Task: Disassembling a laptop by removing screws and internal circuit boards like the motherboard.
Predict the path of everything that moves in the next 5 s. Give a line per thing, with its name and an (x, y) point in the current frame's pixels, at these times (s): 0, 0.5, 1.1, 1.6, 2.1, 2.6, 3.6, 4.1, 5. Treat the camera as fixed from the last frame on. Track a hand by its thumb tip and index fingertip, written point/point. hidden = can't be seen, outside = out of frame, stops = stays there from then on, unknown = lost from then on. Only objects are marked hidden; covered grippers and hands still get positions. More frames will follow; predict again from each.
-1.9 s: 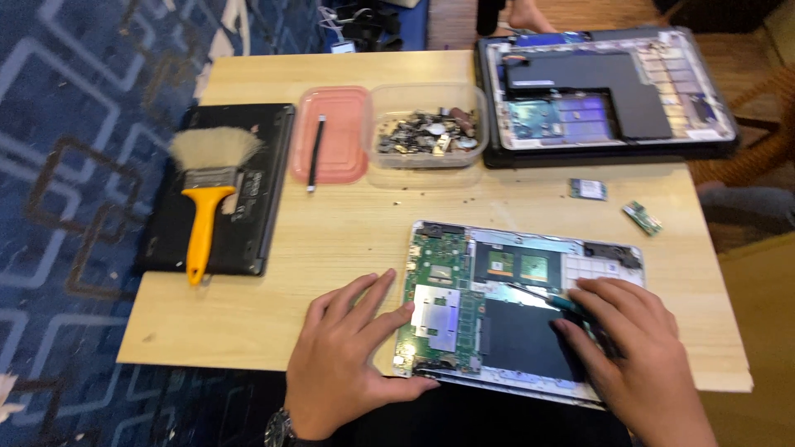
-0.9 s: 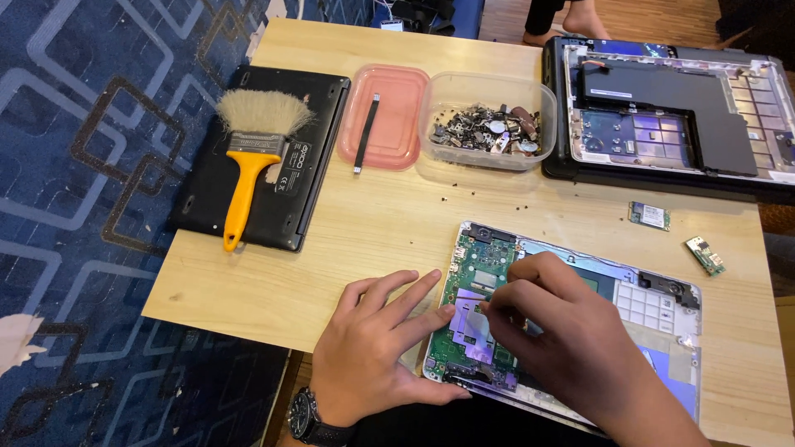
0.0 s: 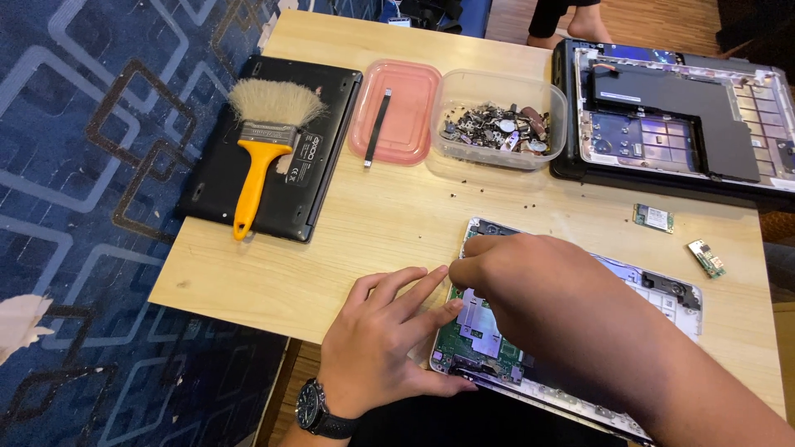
teal precision screwdriver with red cap: hidden hidden hidden hidden (617, 348) (582, 345) (568, 343) stops
teal precision screwdriver with red cap: hidden hidden hidden hidden outside outside (735, 220) (549, 297) (508, 282)
left hand: (476, 386)/(459, 304) (474, 387)/(460, 306) (474, 391)/(460, 311) (477, 393)/(455, 309) (460, 303)/(458, 293) (450, 291)/(449, 283) (451, 302)/(443, 279) (463, 322)/(441, 282) (461, 325)/(437, 299)
right hand: (500, 297)/(467, 306) (473, 281)/(493, 291) (506, 300)/(490, 312) (559, 335)/(531, 314) (615, 364)/(617, 353) (586, 369)/(583, 340) (733, 232)/(736, 225) (530, 318)/(534, 308) (499, 305)/(500, 297)

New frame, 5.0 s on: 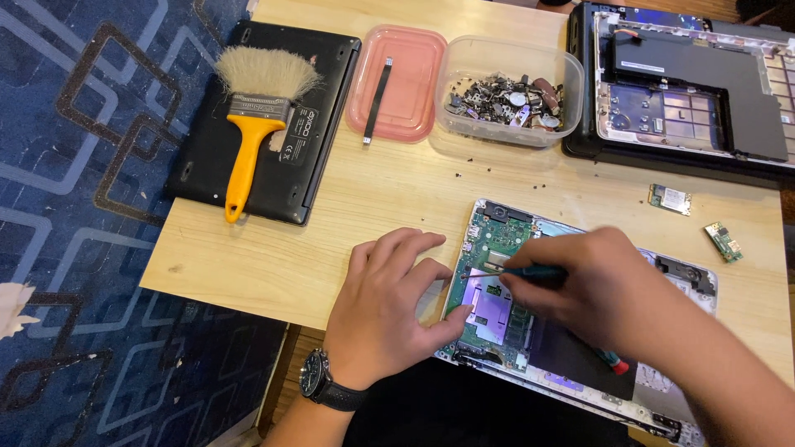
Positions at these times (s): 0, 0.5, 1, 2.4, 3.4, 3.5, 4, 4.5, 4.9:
teal precision screwdriver with red cap: (527, 272) (482, 203) hidden hidden (524, 289) (519, 290) (520, 294) (529, 282) (525, 281)
left hand: (468, 311)/(443, 284) (469, 308)/(443, 289) (467, 310)/(439, 292) (428, 284)/(460, 266) (463, 305)/(461, 250) (466, 308)/(461, 250) stops
right hand: (507, 290)/(509, 281) (480, 247)/(485, 250) (459, 228)/(460, 247) (457, 383)/(472, 351) (530, 330)/(521, 291) (518, 334)/(511, 295) (503, 335)/(502, 296) (509, 325)/(506, 292) (506, 334)/(502, 298)

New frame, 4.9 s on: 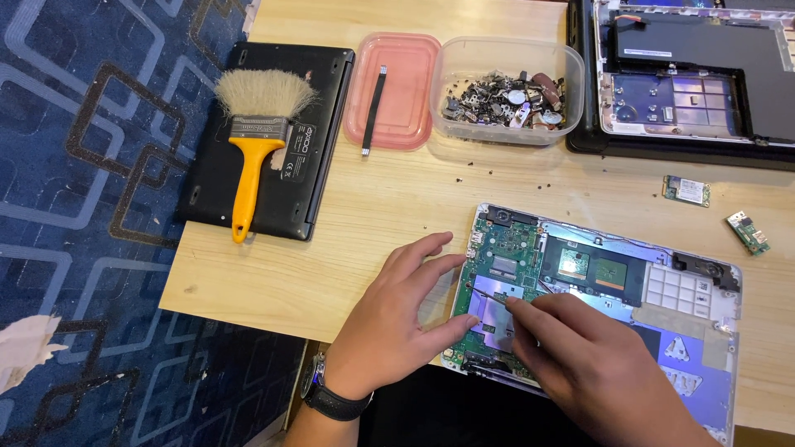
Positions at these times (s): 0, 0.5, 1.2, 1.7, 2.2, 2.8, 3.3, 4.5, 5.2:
teal precision screwdriver with red cap: (512, 304) (502, 299) (493, 263) (487, 238) (421, 228) (540, 263) (511, 301) (537, 349) (609, 296)
light wooden desk drawer: hidden hidden hidden hidden hidden hidden hidden (289, 416) (274, 430)
left hand: (475, 320)/(466, 261) (476, 317)/(467, 257) (480, 323)/(469, 262) (480, 326)/(467, 269) (476, 326)/(464, 269) (479, 325)/(468, 265) (479, 325)/(473, 262) (262, 435)/(190, 429) outside/(218, 407)
right hand: (515, 342)/(509, 306) (511, 324)/(501, 308) (512, 313)/(512, 306) (498, 244)/(489, 257) (455, 252)/(470, 274) (542, 281)/(537, 260) (533, 327)/(509, 297) (546, 357)/(536, 339) (629, 317)/(619, 290)

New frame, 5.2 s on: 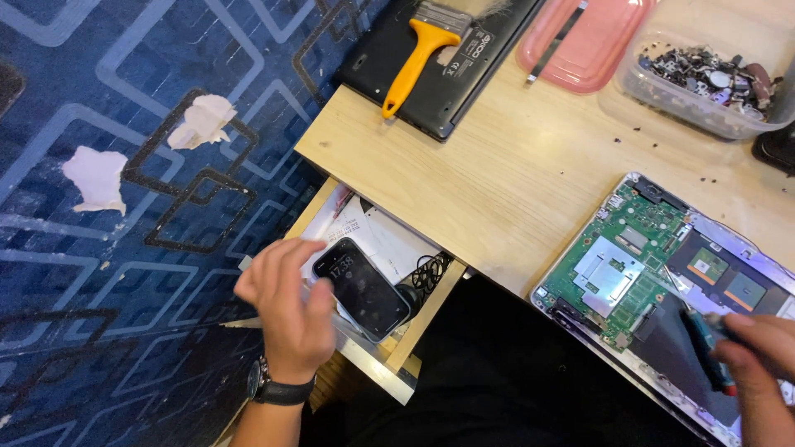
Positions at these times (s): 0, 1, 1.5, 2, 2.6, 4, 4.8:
teal precision screwdriver with red cap: (715, 322) (636, 256) (644, 257) (642, 254) (622, 262) (541, 224) (644, 257)
left hand: (318, 284)/(324, 246) (539, 248)/(532, 196) (547, 249)/(542, 186) (547, 249)/(541, 185) (546, 249)/(540, 185) (556, 281)/(569, 207) (590, 279)/(582, 224)
right hand: (730, 349)/(731, 320) (634, 281)/(630, 265) (645, 285)/(638, 274) (646, 283)/(640, 277) (621, 275)/(653, 295) (571, 250)/(590, 274) (665, 296)/(640, 255)

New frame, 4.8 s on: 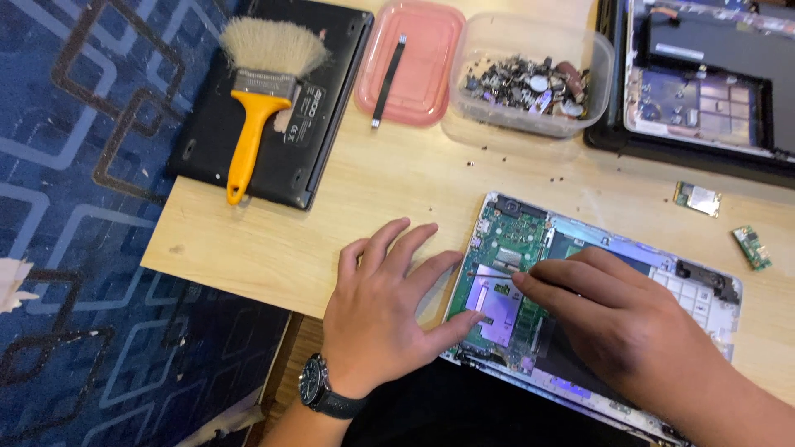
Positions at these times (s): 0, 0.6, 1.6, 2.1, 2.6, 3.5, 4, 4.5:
teal precision screwdriver with red cap: (519, 278) (517, 277) (480, 227) (412, 239) (446, 262) (512, 307) (516, 285) (489, 244)
right hand: (547, 311)/(515, 279) (534, 301)/(513, 276) (507, 212)/(491, 235) (442, 250)/(475, 248) (631, 327)/(621, 315) (502, 319)/(514, 301) (529, 311)/(512, 296) (541, 229)/(523, 250)

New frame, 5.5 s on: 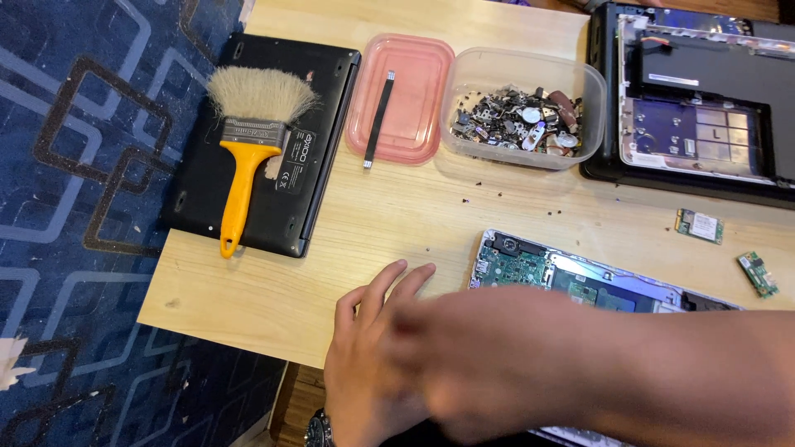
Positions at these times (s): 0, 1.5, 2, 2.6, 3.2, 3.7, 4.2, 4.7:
teal precision screwdriver with red cap: hidden (516, 329) (515, 302) (517, 322) (519, 346) (514, 343) (481, 288) hidden
left hand: (442, 352)/(432, 270) (479, 363)/(457, 299) (482, 360)/(458, 300) (482, 363)/(433, 293) (479, 361)/(456, 299) stops
right hand: (452, 369)/(465, 352) (527, 354)/(516, 330) (536, 302)/(534, 315) (435, 312)/(449, 314) (516, 362)/(518, 346) (514, 369)/(510, 342) (511, 271)/(511, 292) (505, 312)/(504, 304)

